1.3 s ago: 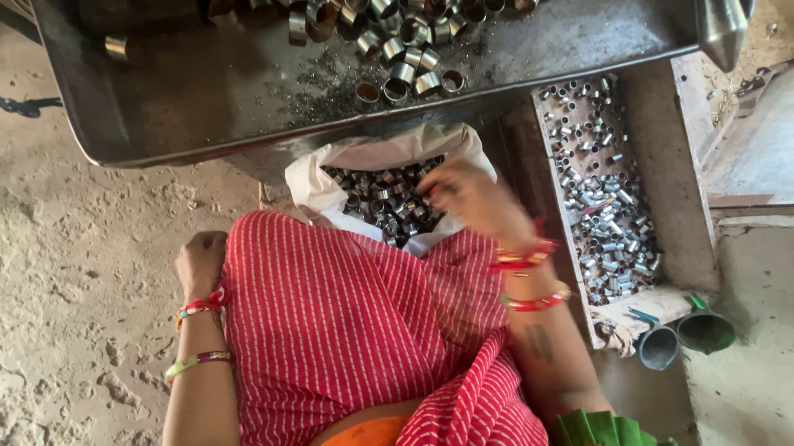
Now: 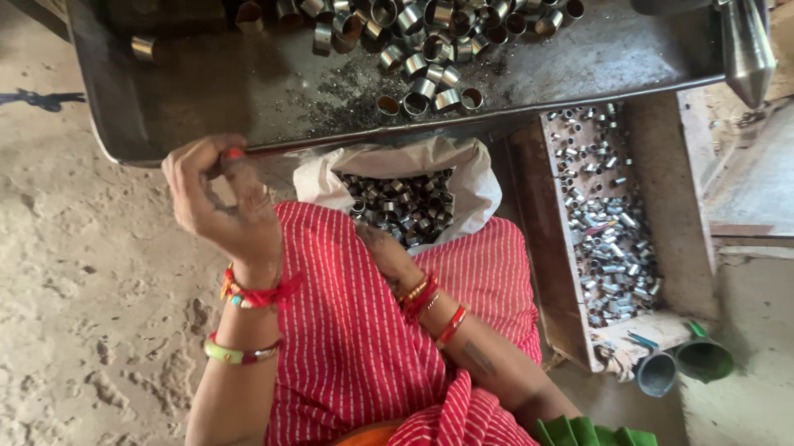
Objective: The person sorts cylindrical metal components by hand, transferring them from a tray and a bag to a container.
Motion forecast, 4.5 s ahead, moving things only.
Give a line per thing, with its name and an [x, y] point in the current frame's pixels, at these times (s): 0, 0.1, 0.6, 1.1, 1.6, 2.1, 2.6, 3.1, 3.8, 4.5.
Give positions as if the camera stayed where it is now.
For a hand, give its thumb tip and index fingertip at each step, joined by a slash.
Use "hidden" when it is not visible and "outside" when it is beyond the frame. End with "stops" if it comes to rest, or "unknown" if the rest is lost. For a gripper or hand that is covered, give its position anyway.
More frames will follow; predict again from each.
white sack of metal rings: [397, 196] [397, 196] [397, 196] [404, 199] [403, 195] [404, 179] [408, 186] stops
handful of shiny metal rings: [424, 92] [424, 92] [424, 92] [424, 92] [424, 92] [424, 92] [424, 92] [424, 92] [441, 72] [445, 59]
left hand: [230, 152]/[229, 150] [228, 137]/[231, 133] [368, 187]/[355, 175] [348, 213]/[310, 209] [337, 213]/[327, 215] [306, 204]/[303, 204] [349, 196]/[360, 176] [336, 206]/[337, 191] [437, 79]/[459, 40] [451, 73]/[463, 54]
right hand: [356, 237]/[348, 236] [345, 228]/[337, 221] [341, 206]/[345, 191] [481, 184]/[551, 184] [474, 200]/[496, 210] [497, 180]/[509, 180] [390, 196]/[401, 187] [388, 206]/[391, 196] [471, 78]/[477, 49] [464, 80]/[479, 41]

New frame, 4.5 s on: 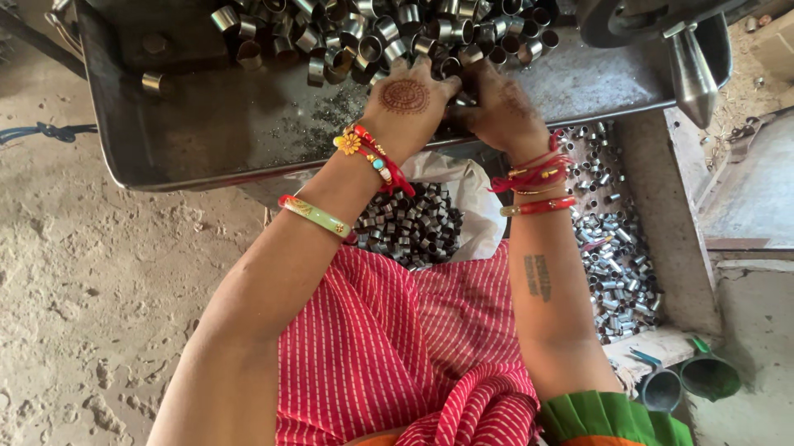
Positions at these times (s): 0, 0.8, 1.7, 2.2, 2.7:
handful of shiny metal rings: [434, 89] [394, 73] [410, 219] [388, 206] hidden
single shiny metal ring: hidden hidden [423, 205] [528, 97] hidden
left hand: [439, 103]/[450, 85] [356, 54]/[381, 26] [405, 217]/[417, 195] [421, 213]/[433, 199] [391, 65]/outside
right hand: [452, 109]/[466, 72] [494, 55]/[487, 45] [444, 190]/[430, 171] [515, 75]/[523, 66] [452, 97]/[511, 1]

